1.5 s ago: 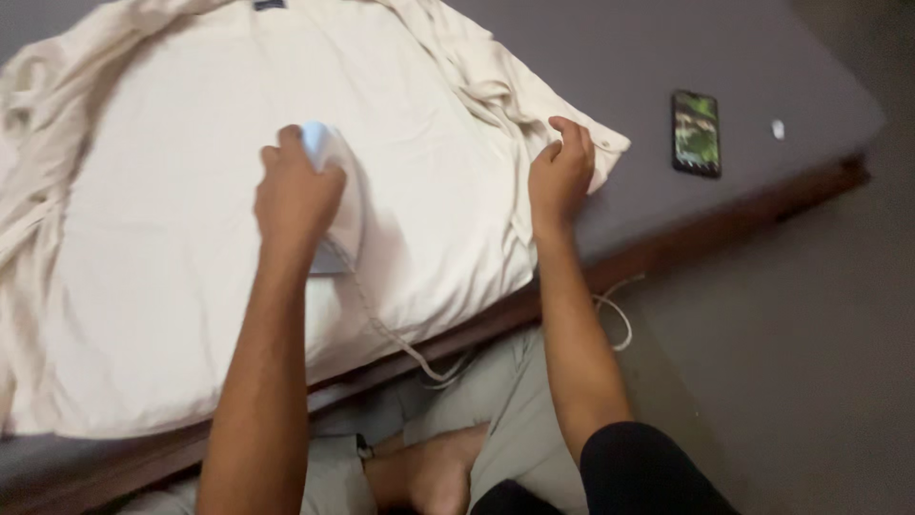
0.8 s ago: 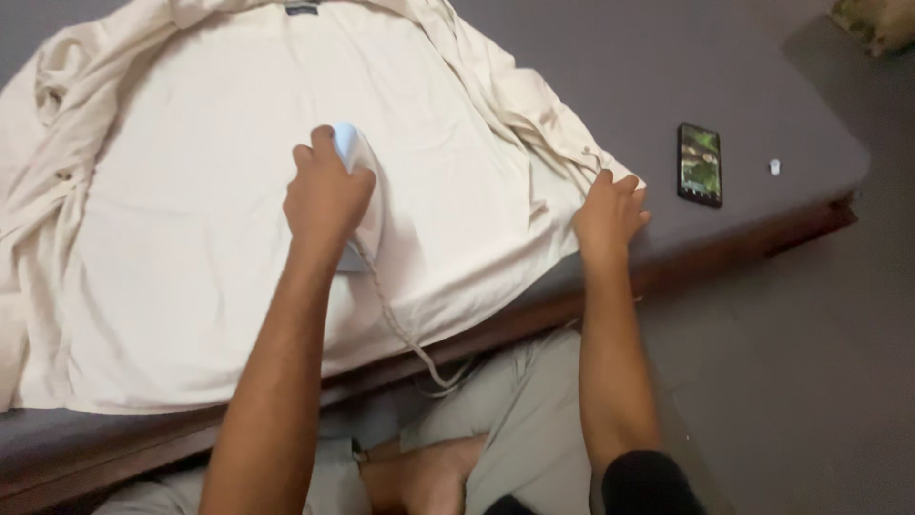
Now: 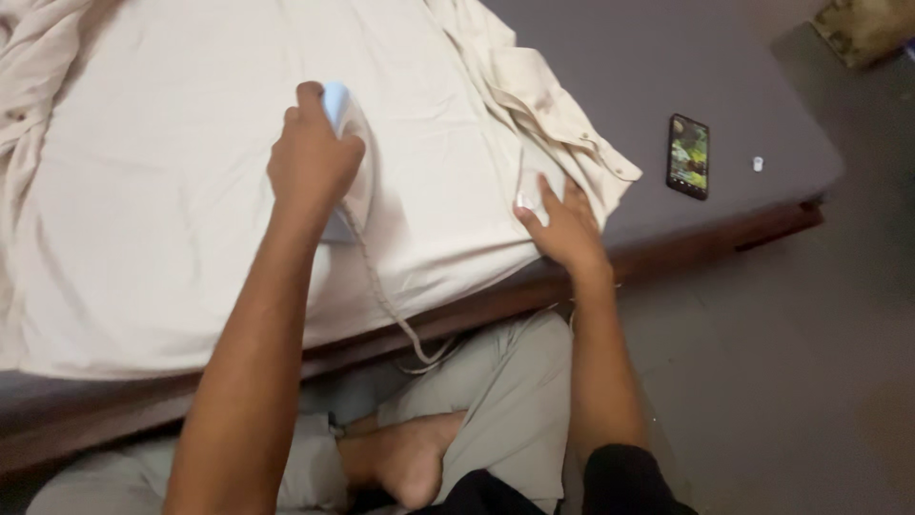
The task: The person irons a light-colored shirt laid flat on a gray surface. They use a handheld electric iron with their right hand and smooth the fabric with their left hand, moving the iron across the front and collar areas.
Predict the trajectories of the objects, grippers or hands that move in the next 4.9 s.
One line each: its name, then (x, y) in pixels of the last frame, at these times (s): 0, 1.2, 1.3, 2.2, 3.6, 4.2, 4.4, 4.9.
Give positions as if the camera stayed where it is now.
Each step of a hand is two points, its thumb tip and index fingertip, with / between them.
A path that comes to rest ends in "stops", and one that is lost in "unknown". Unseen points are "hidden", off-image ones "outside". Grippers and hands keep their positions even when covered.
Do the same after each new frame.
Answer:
blue and white electric iron: (339, 164) (340, 152) (339, 146) (362, 24) (323, 253) (353, 97) (364, 44) (391, 0)
left hand: (347, 139)/(313, 89) (343, 120)/(315, 72) (338, 117)/(312, 70) outside (316, 226)/(295, 156) (352, 61)/(344, 20) (363, 7)/outside outside
right hand: (519, 212)/(545, 179) (425, 21)/(441, 14) (429, 23)/(445, 13) (420, 55)/(435, 35) (410, 53)/(413, 38) (418, 51)/(418, 41) (413, 50)/(425, 26) (425, 60)/(445, 41)

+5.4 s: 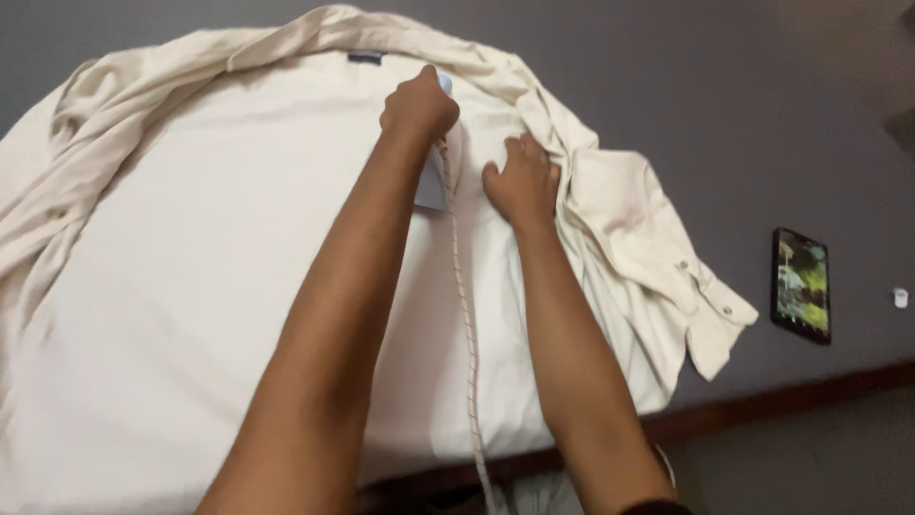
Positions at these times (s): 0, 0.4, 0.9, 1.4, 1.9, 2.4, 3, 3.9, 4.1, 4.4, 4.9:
blue and white electric iron: (436, 142) (407, 334) (428, 295) (473, 157) (486, 123) (498, 215) (515, 343) (503, 158) (491, 129) (488, 122) (508, 238)
left hand: (439, 106)/(433, 85) (412, 298)/(398, 232) (430, 264)/(428, 201) (479, 123)/(475, 102) (491, 81)/(481, 66) (511, 176)/(495, 146) (532, 314)/(520, 268) (519, 114)/(493, 97) (505, 83)/(485, 72) (501, 80)/(484, 66) (543, 187)/(511, 169)
right hand: (490, 165)/(511, 139) (507, 160)/(501, 139) (498, 177)/(507, 156) (519, 171)/(523, 150) (528, 176)/(530, 151) (556, 162)/(544, 140) (562, 177)/(540, 157) (542, 174)/(529, 159) (538, 174)/(527, 161) (539, 169)/(524, 159) (524, 176)/(520, 163)

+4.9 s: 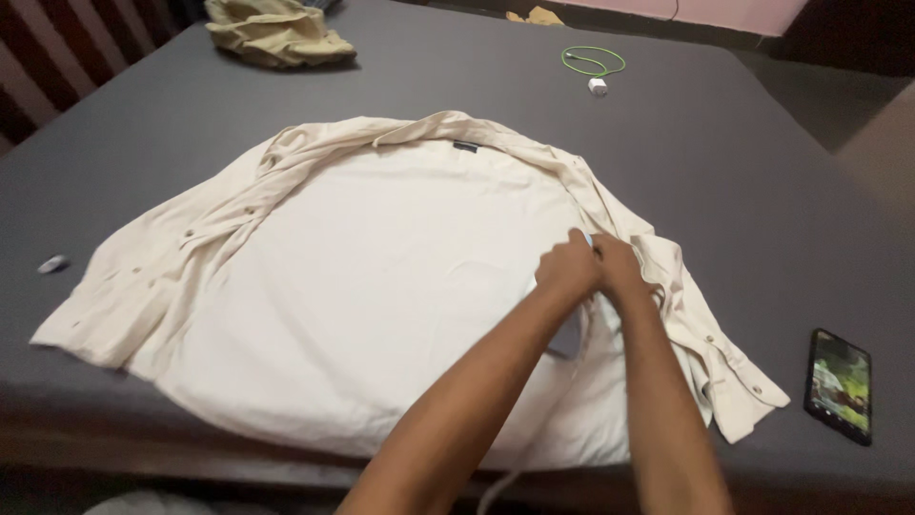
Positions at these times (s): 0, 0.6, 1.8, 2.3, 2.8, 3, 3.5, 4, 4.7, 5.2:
blue and white electric iron: (570, 295) (576, 361) (545, 207) (517, 262) (481, 319) (488, 316) (514, 238) (520, 194) (482, 289) (456, 373)
cream button-up shirt: (407, 290) (415, 287) (416, 293) (416, 293) (425, 281) (421, 282) (426, 288) stops
left hand: (603, 255)/(578, 241) (602, 339)/(591, 309) (549, 180)/(542, 171) (522, 236)/(522, 221) (483, 295)/(489, 267) (489, 287)/(495, 268) (518, 209)/(517, 201) (526, 163)/(519, 154) (484, 261)/(488, 240) (462, 350)/(461, 293)
right hand: (589, 254)/(587, 245) (598, 254)/(584, 238) (592, 266)/(596, 250) (594, 259)/(592, 244) (597, 250)/(593, 239) (584, 242)/(590, 235) (582, 244)/(582, 229) (564, 250)/(571, 236) (558, 240)/(564, 228) (551, 243)/(556, 226)

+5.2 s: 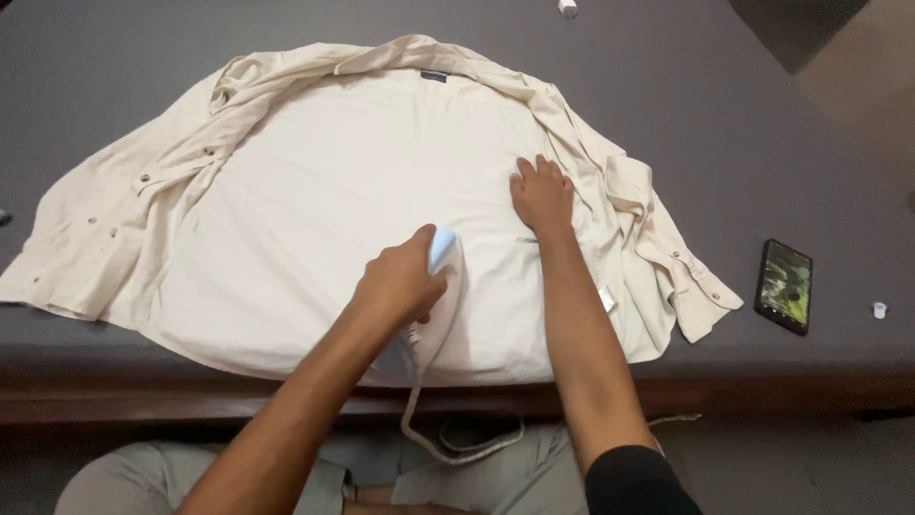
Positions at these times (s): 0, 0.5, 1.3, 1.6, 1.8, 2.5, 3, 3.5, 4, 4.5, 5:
blue and white electric iron: (426, 303) (457, 195) (468, 144) (441, 190) (416, 243) (399, 261) (435, 151) (443, 131) (387, 226) (355, 303) (390, 198)
left hand: (431, 281)/(428, 228) (461, 167)/(462, 155) (472, 114)/(467, 104) (446, 162)/(445, 150) (422, 213)/(418, 179) (406, 232)/(401, 198) (437, 121)/(438, 111) (444, 105)/(441, 94) (385, 195)/(390, 174) (351, 273)/(356, 231) (386, 167)/(391, 153)

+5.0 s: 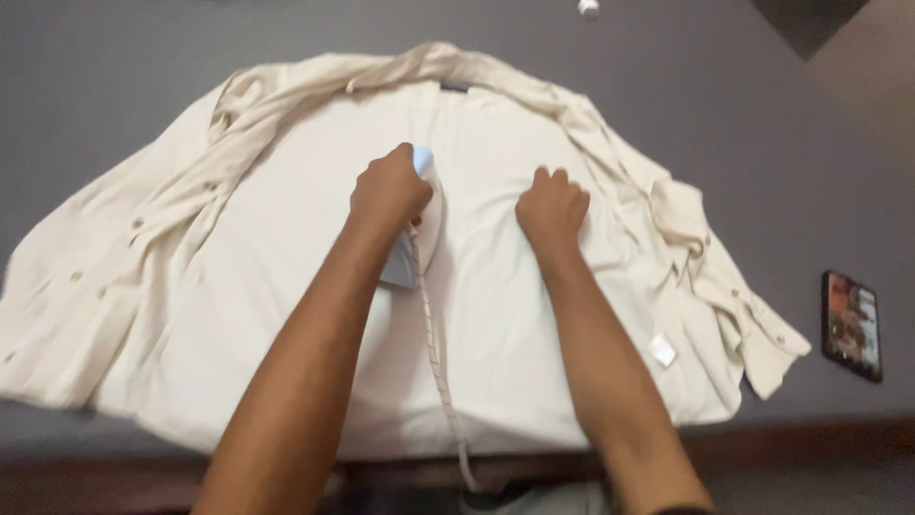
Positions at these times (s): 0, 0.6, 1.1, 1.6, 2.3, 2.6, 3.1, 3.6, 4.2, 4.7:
blue and white electric iron: (413, 217) (433, 138) (387, 242) (363, 328) (401, 165) (402, 137) (341, 235) (263, 378) (325, 195) (345, 147)
left hand: (409, 186)/(413, 170) (434, 115)/(432, 104) (391, 209)/(388, 188) (363, 302)/(354, 251) (400, 139)/(400, 120) (401, 125)/(400, 101) (341, 214)/(343, 174) (253, 363)/(261, 284) (316, 175)/(323, 147) (340, 133)/(345, 111)
right hand: (538, 189)/(542, 185) (500, 188)/(515, 169) (497, 179)/(507, 157) (506, 179)/(505, 161) (478, 198)/(485, 166) (476, 202)/(486, 171) (476, 195)/(477, 166) (476, 197)/(469, 174) (441, 226)/(436, 187) (472, 217)/(472, 186)

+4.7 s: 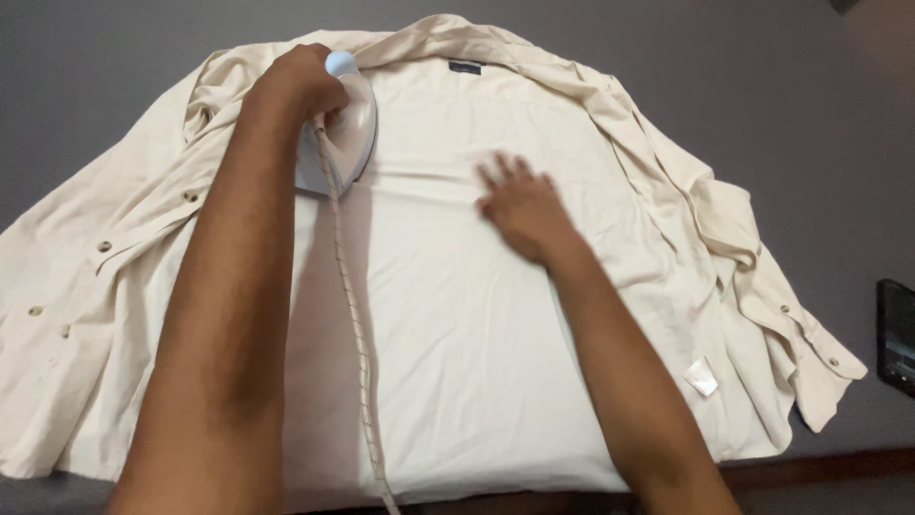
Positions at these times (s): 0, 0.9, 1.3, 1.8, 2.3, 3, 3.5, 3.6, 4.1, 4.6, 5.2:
blue and white electric iron: (335, 127) (249, 358) (252, 318) (299, 150) (310, 116) (242, 279) (233, 313) (239, 285) (290, 142) (300, 123) (225, 300)
left hand: (328, 112)/(333, 86) (256, 336)/(242, 284) (247, 299)/(259, 235) (295, 127)/(295, 97) (304, 108)/(304, 68) (238, 261)/(239, 215) (220, 292)/(232, 244) (234, 265)/(243, 213) (285, 122)/(287, 101) (287, 108)/(293, 91) (216, 279)/(221, 218)
right hand: (480, 203)/(479, 167) (484, 195)/(484, 155) (489, 192)/(485, 158) (490, 201)/(488, 174) (487, 200)/(485, 182) (495, 182)/(490, 163) (496, 179)/(491, 162) (496, 180)/(490, 163) (479, 200)/(473, 173) (482, 195)/(477, 175) (498, 177)/(488, 140)

